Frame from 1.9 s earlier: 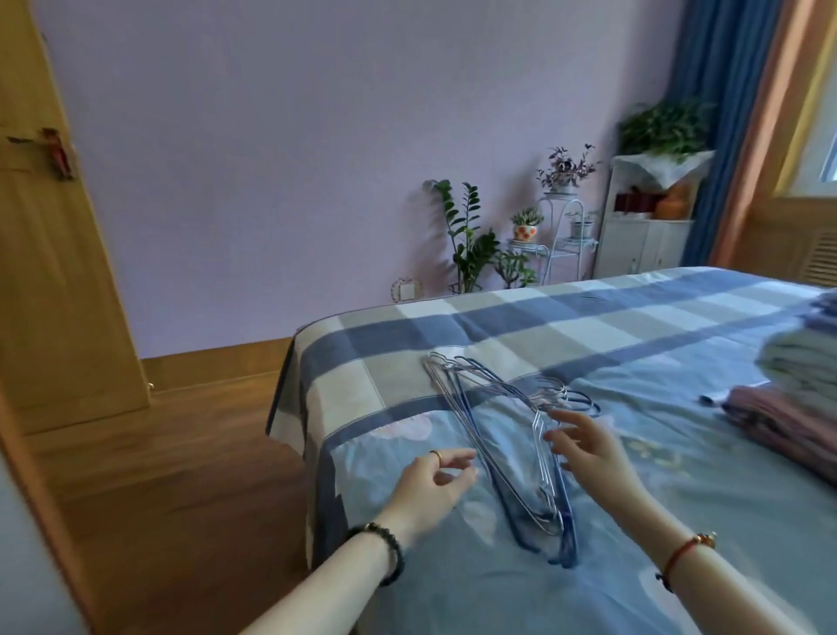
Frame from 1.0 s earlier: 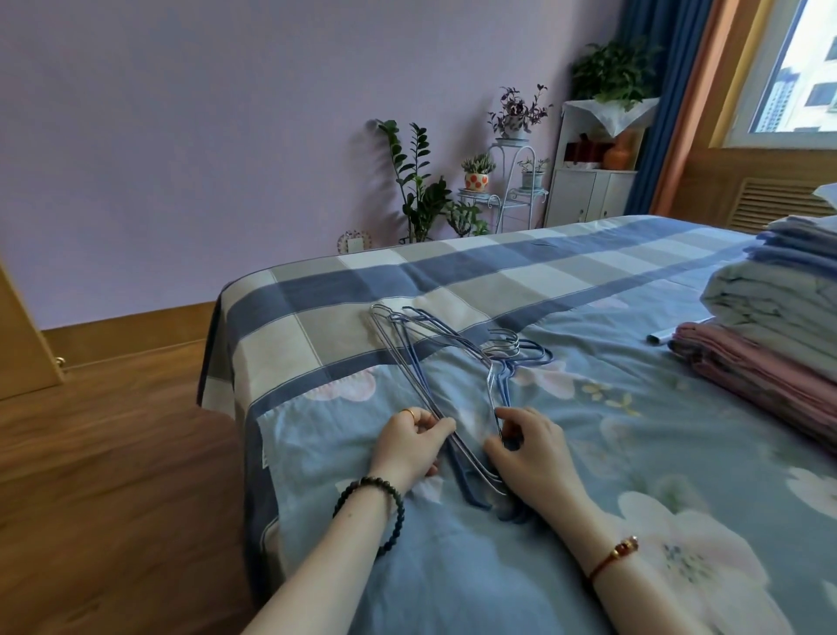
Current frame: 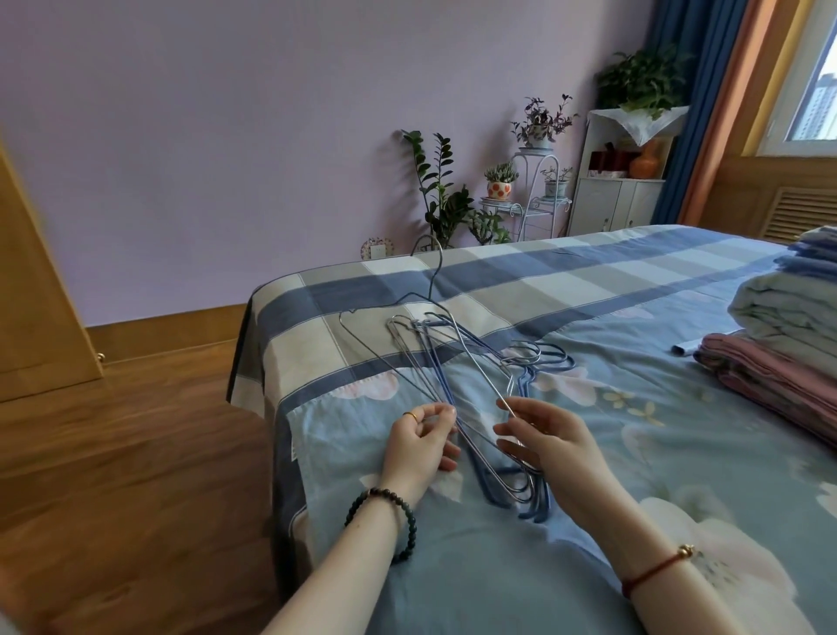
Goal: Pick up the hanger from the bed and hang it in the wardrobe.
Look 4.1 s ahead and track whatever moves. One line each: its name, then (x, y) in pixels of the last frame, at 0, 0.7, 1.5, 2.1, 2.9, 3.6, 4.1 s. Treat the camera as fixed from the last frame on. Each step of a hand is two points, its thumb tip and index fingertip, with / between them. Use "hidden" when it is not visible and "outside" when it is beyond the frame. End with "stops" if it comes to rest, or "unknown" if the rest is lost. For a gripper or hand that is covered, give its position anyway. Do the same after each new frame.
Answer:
silver wire hanger: (442, 367) (102, 145) hidden hidden hidden hidden hidden
left hand: (452, 405)/(454, 409) (186, 291)/(186, 259) unknown
right hand: (505, 420)/(492, 403) (298, 363)/(303, 315) unknown

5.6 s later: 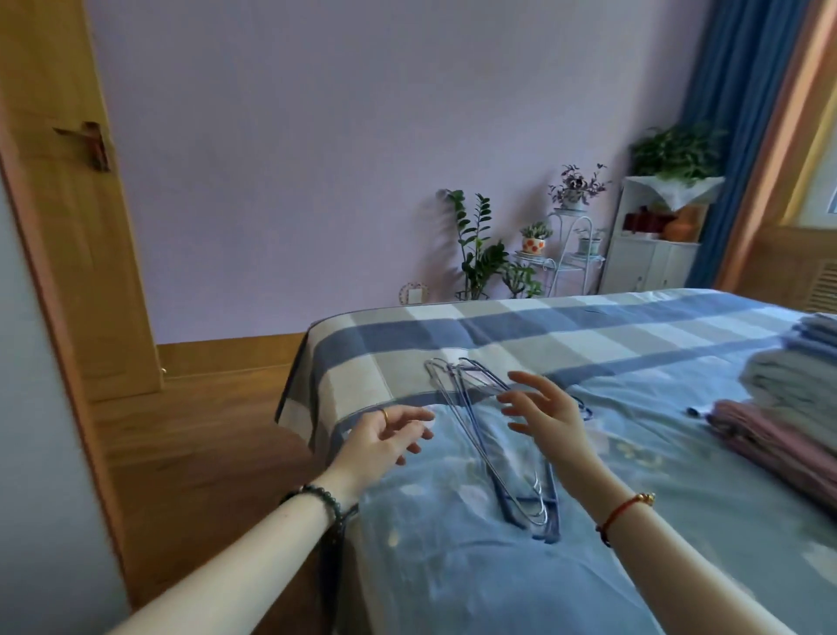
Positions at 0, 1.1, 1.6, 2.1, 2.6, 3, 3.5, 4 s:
silver wire hanger: (494, 432) (502, 435) (499, 414) (404, 329) outside hidden hidden hidden
left hand: (421, 421)/(437, 418) (484, 456)/(478, 452) (479, 463)/(474, 452) (399, 381)/(407, 378) (8, 231)/(8, 220) unknown
right hand: (509, 393)/(503, 376) (537, 473)/(541, 444) (551, 453)/(539, 439) (500, 408)/(483, 389) (206, 286)/(181, 253) outside unknown

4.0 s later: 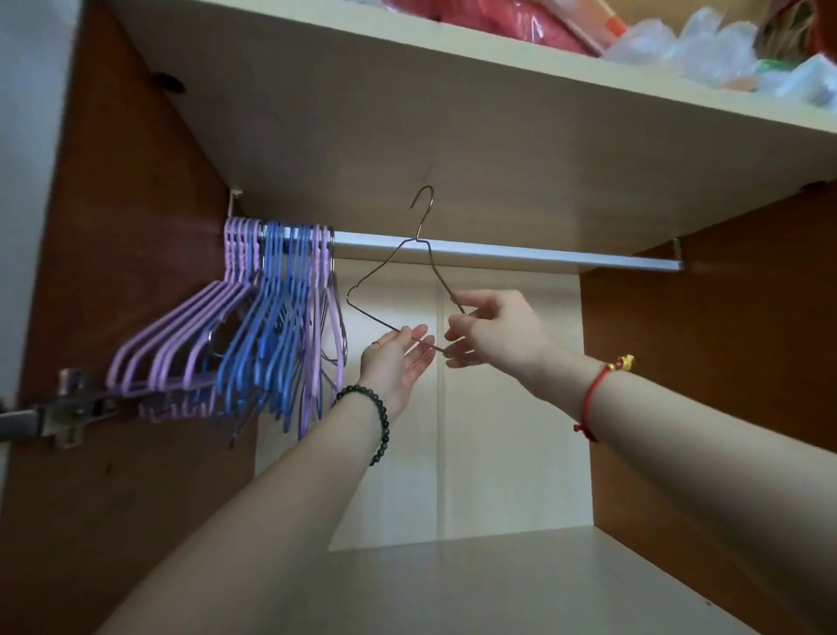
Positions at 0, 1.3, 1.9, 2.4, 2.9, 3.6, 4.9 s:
left hand: (409, 330)/(417, 328) outside unknown
right hand: (453, 319)/(448, 295) outside unknown

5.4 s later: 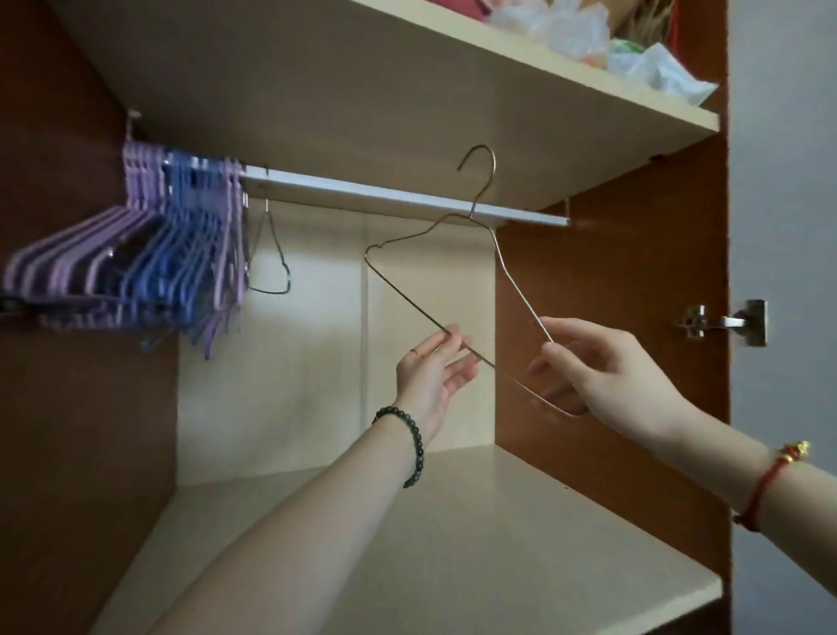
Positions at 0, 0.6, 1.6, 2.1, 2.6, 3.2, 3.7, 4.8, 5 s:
silver wire hanger: (464, 288) (318, 233) (294, 256) stops
left hand: (463, 334)/(463, 327) (334, 269)/(336, 272) (434, 312)/(443, 304) outside unknown
right hand: (542, 341)/(523, 315) (349, 233)/(346, 232) (473, 283)/(463, 289) outside unknown

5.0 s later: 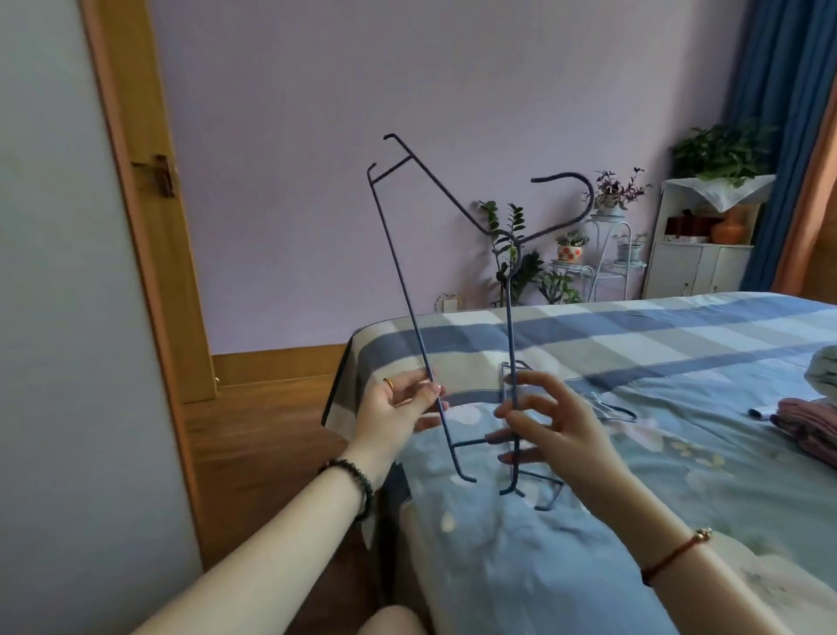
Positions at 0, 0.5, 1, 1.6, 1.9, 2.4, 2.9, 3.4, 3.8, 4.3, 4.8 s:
blue hanger: (458, 308) outside hidden hidden hidden hidden hidden hidden hidden hidden hidden
left hand: (436, 386)/(443, 372) (42, 197)/(48, 182) unknown
right hand: (504, 411)/(502, 383) (183, 235)/(164, 186) unknown

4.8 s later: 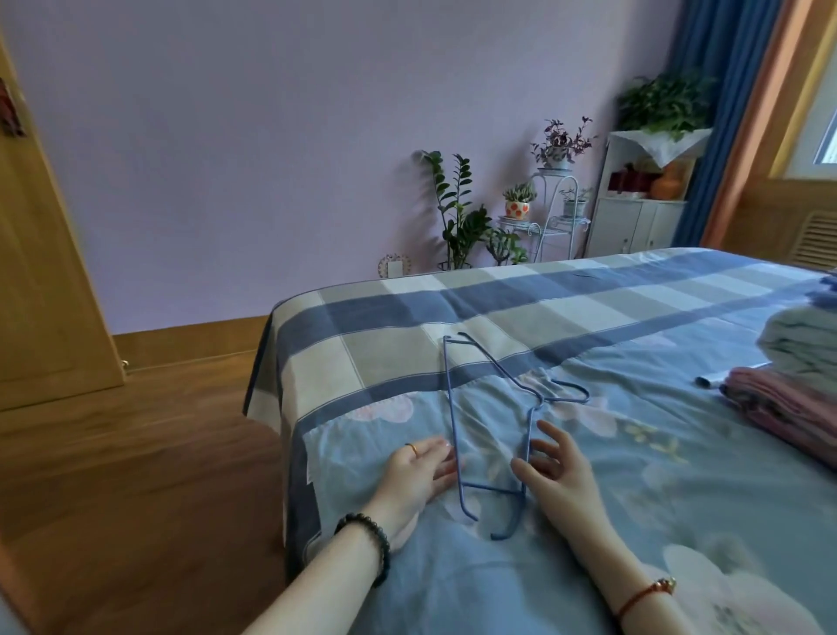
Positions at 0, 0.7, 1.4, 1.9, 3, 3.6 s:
blue hanger: (494, 426) (448, 358) hidden hidden hidden hidden
left hand: (449, 448)/(456, 448) (425, 429)/(422, 403) unknown
right hand: (512, 465)/(526, 422) (482, 454)/(487, 412) unknown

